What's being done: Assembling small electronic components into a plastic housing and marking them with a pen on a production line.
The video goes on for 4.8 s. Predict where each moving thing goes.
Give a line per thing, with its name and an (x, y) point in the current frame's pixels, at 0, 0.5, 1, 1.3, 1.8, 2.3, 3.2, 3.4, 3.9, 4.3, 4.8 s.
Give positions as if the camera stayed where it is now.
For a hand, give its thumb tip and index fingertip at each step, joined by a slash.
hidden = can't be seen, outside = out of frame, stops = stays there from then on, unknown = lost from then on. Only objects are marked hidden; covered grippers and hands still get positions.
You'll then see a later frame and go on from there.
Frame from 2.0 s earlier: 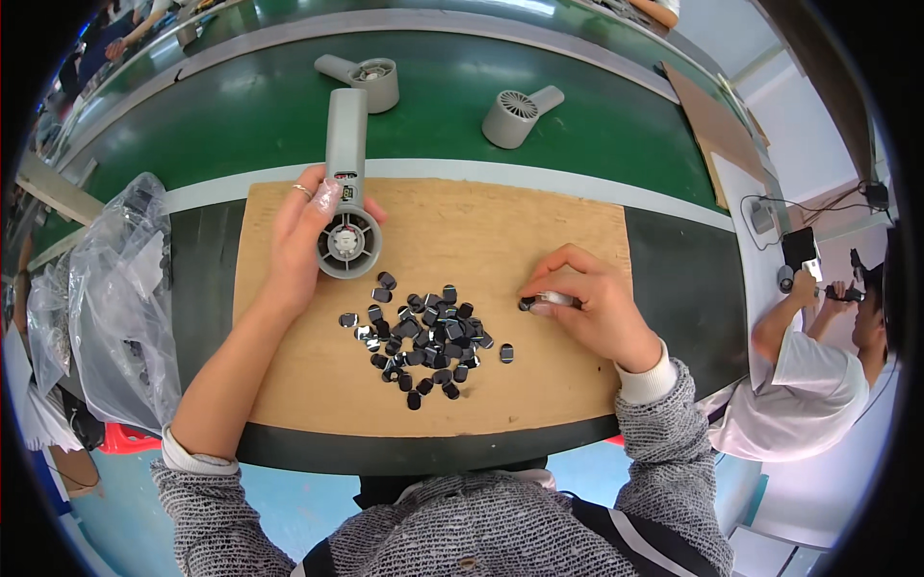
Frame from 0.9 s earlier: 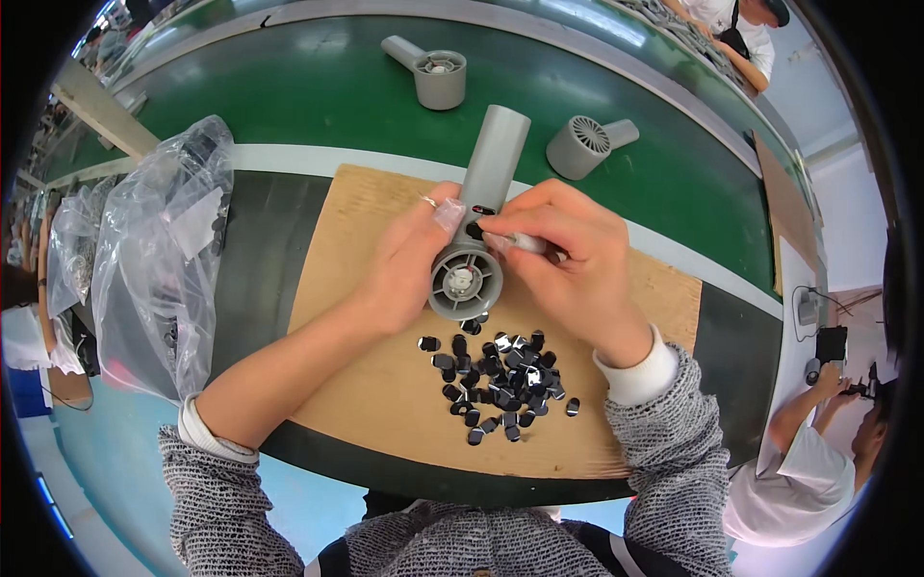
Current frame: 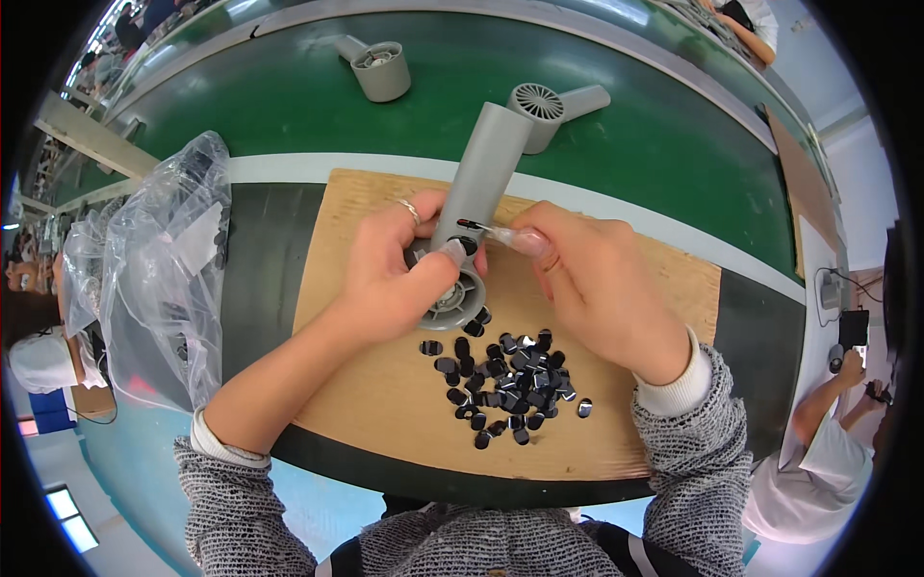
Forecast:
gray handheld fan housing: (471, 216) (470, 223) (491, 233) (462, 193) (314, 35) (261, 66) stops
gray handheld fan housing: (547, 113) (547, 113) (547, 113) (547, 113) (547, 113) (389, 83) (399, 189) (423, 187) (406, 193) (447, 233) (454, 253)
silver pen-like tool: (510, 237) (499, 250) (502, 265) (524, 207) (491, 118) (468, 66) (604, 102) (550, 350) (553, 366) (585, 317) (583, 247)
small black oval cover: (466, 245) (468, 249) (482, 262) hidden hidden hidden hidden hidden hidden hidden hidden
small black oval cover: hidden hidden hidden hidden hidden hidden hidden hidden hidden (539, 327) (516, 268)
left hand: (450, 253)/(477, 224) (451, 256)/(477, 228) (464, 267)/(478, 258) (467, 226)/(484, 206) (353, 156)/(348, 125) (373, 165)/(376, 152) (394, 182)/(458, 222) (411, 186)/(473, 204) (414, 181)/(455, 187) (443, 212)/(466, 202) (435, 228)/(475, 212)
right hand: (524, 246)/(531, 248) (515, 254)/(528, 262) (534, 278)/(531, 272) (483, 240)/(492, 212) (408, 22)/(417, 37) (483, 101)/(446, 70) (552, 162)/(543, 190) (576, 341)/(540, 328) (567, 337)/(547, 320) (571, 337)/(566, 318) (534, 280)/(532, 266)

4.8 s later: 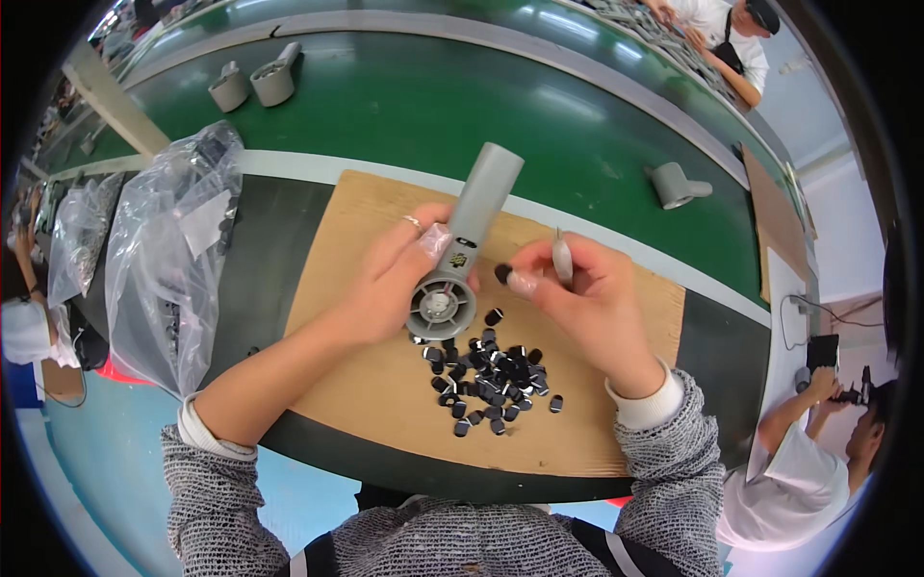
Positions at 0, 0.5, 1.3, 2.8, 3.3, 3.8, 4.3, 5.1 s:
gray handheld fan housing: (463, 245) (463, 234) (467, 239) (445, 227) (418, 108) (404, 93) stops
gray handheld fan housing: (674, 185) (674, 185) (674, 185) (674, 185) (674, 185) (541, 121) (499, 302) (481, 265)
silver pen-like tool: (562, 258) (500, 260) (489, 259) (529, 223) (562, 159) (578, 124) (482, 200) (564, 296)
small black oval cover: (502, 273) (458, 250) (460, 260) hidden hidden hidden hidden hidden
left hand: (437, 231)/(469, 223) (438, 222)/(475, 219) (440, 264)/(465, 213) (477, 224)/(501, 202) (394, 169)/(393, 148) (405, 193)/(416, 170) (438, 201)/(475, 263) (427, 217)/(464, 228)
right hand: (517, 284)/(516, 272) (496, 259)/(473, 237) (512, 272)/(524, 265) (474, 237)/(477, 219) (453, 91)/(449, 104) (585, 152)/(579, 118) (515, 228)/(501, 202) (516, 321)/(517, 308)

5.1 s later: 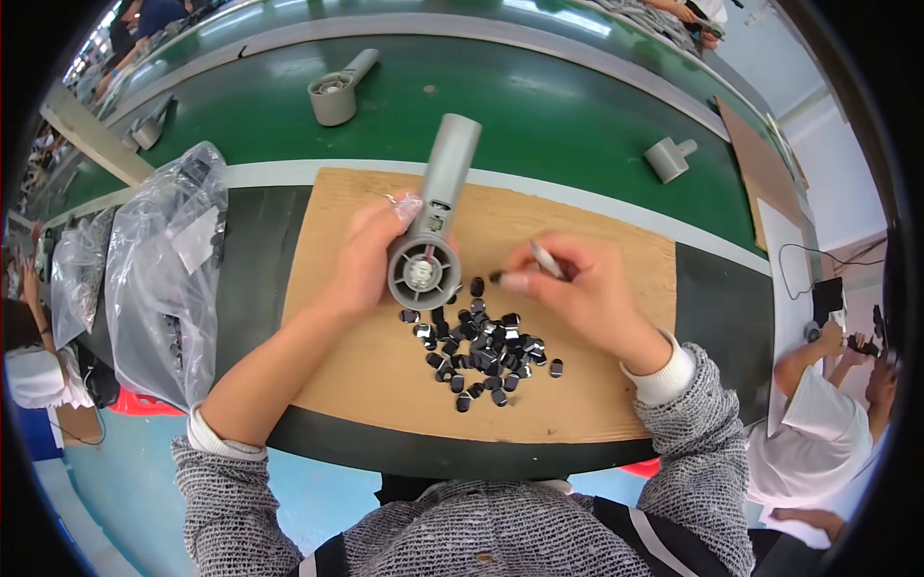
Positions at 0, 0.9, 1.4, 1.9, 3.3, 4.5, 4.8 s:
gray handheld fan housing: (436, 216) (422, 206) (439, 215) (442, 223) (418, 99) (234, 103) (234, 103)
gray handheld fan housing: (668, 157) (668, 157) (668, 157) (668, 157) (668, 157) (403, 196) (434, 221)
silver pen-like tool: (547, 261) (480, 262) (465, 240) (460, 254) hidden (503, 302) (512, 226)
small black oval cover: (497, 276) (434, 237) (438, 245) (441, 250) hidden hidden hidden
small black oval cover: hidden hidden hidden hidden hidden (473, 289) (458, 228)
left hand: (401, 202)/(441, 210) (422, 230)/(448, 215) (429, 248)/(450, 231) (427, 252)/(449, 236) (345, 168)/(365, 154) (379, 174)/(434, 206) (408, 208)/(441, 217)
right hand: (503, 292)/(502, 279) (463, 253)/(449, 232) (491, 254)/(500, 243) (500, 273)/(501, 262) (431, 71)/(459, 78) (500, 291)/(479, 280) (479, 237)/(467, 222)

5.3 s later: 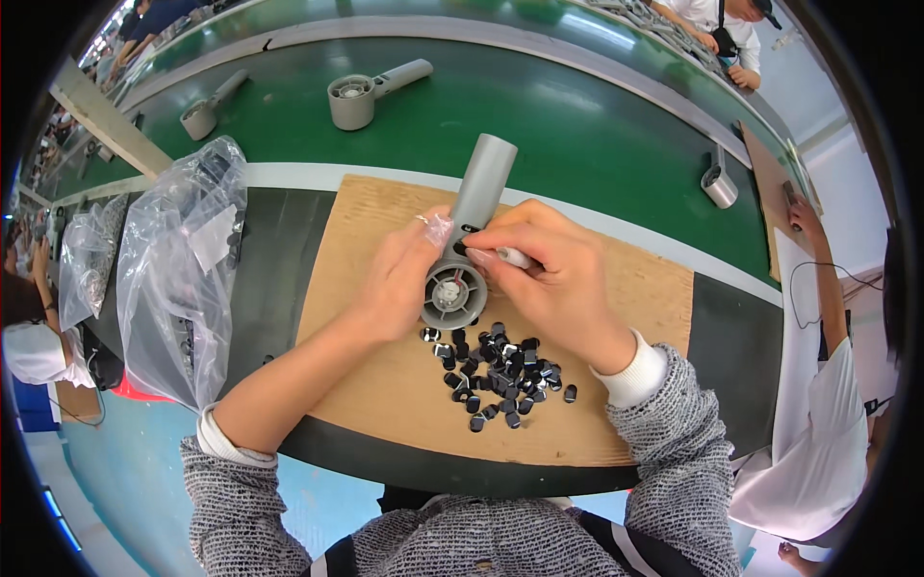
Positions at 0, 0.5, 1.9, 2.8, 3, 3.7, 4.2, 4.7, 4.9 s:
gray handheld fan housing: (469, 234) (468, 233) (474, 241) (494, 96) stops
gray handheld fan housing: (719, 182) (719, 182) (719, 182) (719, 182) (670, 146) (463, 241) (479, 246) stops
silver pen-like tool: (513, 257) (522, 259) (526, 222) hidden hidden (553, 353) (545, 290) (516, 269) (517, 275)
small black oval cover: hidden hidden hidden hidden hidden (527, 344) (497, 276) (462, 250) (468, 250)
left hand: (439, 226)/(476, 221) (453, 250)/(475, 231) (473, 224)/(489, 207) (387, 183)/(402, 164) (409, 186)/(429, 172) (408, 193)/(467, 211) (433, 232)/(466, 226) (440, 236)/(480, 216) (445, 233)/(488, 221)
right hand: (490, 257)/(478, 240) (505, 264)/(489, 237) (485, 247)/(488, 231) (615, 132)/(636, 116) (629, 163)/(647, 129) (554, 355)/(532, 336) (526, 294)/(515, 276) (495, 262)/(483, 243) (502, 260)/(482, 244)

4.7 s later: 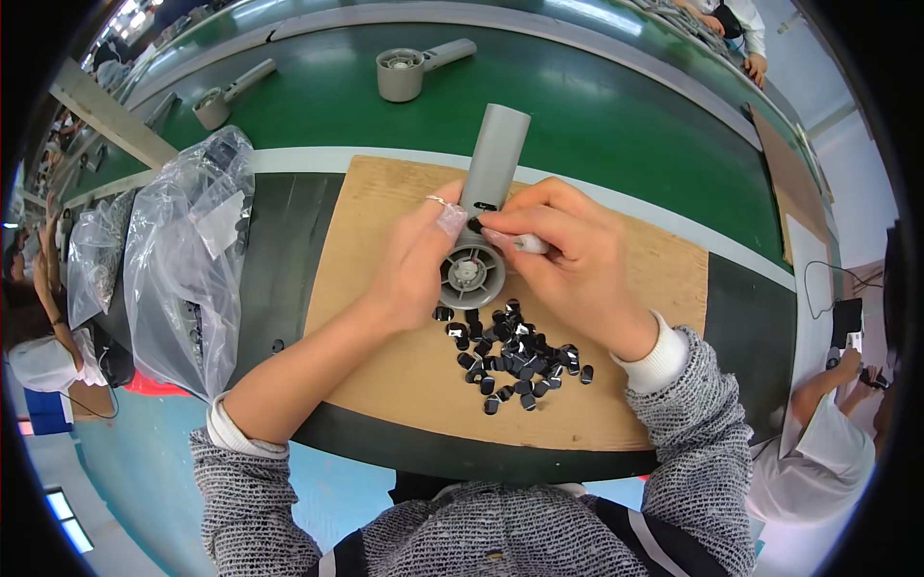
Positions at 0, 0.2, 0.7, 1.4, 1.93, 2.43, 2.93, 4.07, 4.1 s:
gray handheld fan housing: (484, 209) (491, 210) (488, 205) (502, 216) (508, 228) (505, 222) (513, 236) (475, 217) (476, 216)
silver pen-like tool: (530, 244) (531, 250) (547, 220) (506, 240) (501, 254) (505, 249) (504, 265) (518, 224) (523, 225)
small black oval cover: (475, 225) (481, 226) (478, 224) (488, 236) (489, 248) (487, 244) (492, 257) hidden hidden
left hand: (452, 211)/(492, 192) (457, 208)/(500, 197) (468, 227)/(492, 201) (475, 238)/(500, 215) (476, 251)/(504, 228) (468, 249)/(498, 210) (473, 258)/(498, 243) (456, 243)/(477, 222) (465, 241)/(479, 222)
right hand: (509, 238)/(496, 217) (516, 236)/(495, 218) (530, 234)/(526, 223) (547, 261)/(547, 252) (537, 280)/(540, 271) (534, 273)/(539, 262) (541, 294)/(542, 285) (479, 256)/(488, 251) (478, 253)/(485, 247)

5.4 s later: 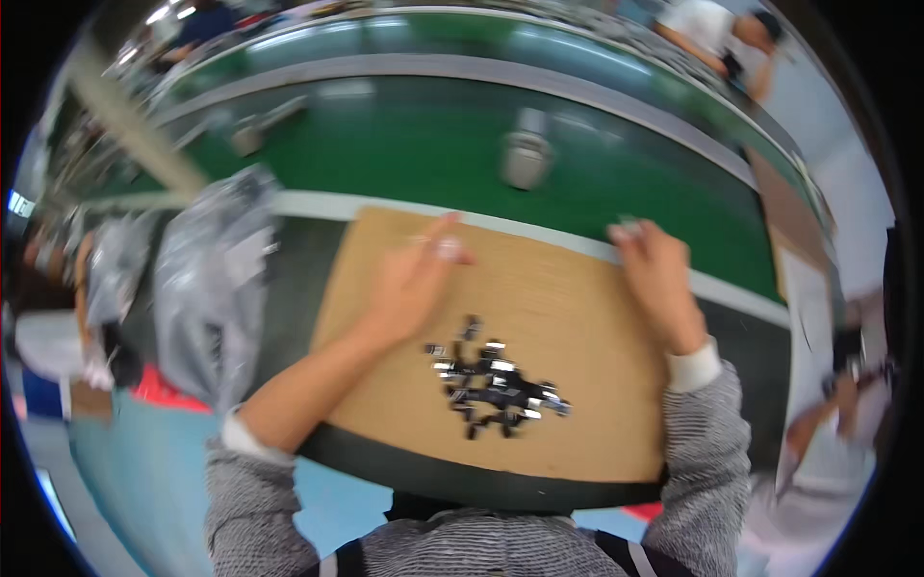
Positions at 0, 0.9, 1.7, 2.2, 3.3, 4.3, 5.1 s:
silver pen-like tool: (630, 226) (599, 272) (624, 284) (634, 286) stops
left hand: (456, 245)/(462, 219) (440, 243)/(431, 286) (472, 262)/(466, 292) (491, 267)/(489, 278) (489, 265)/(475, 292) (483, 265)/(467, 289) (492, 257)/(479, 286)
right hand: (621, 232)/(635, 243) (603, 290)/(618, 283) (624, 292)/(630, 289) (631, 289)/(639, 289) (634, 290)/(642, 290) (630, 290)/(638, 291) (621, 285)/(634, 283)

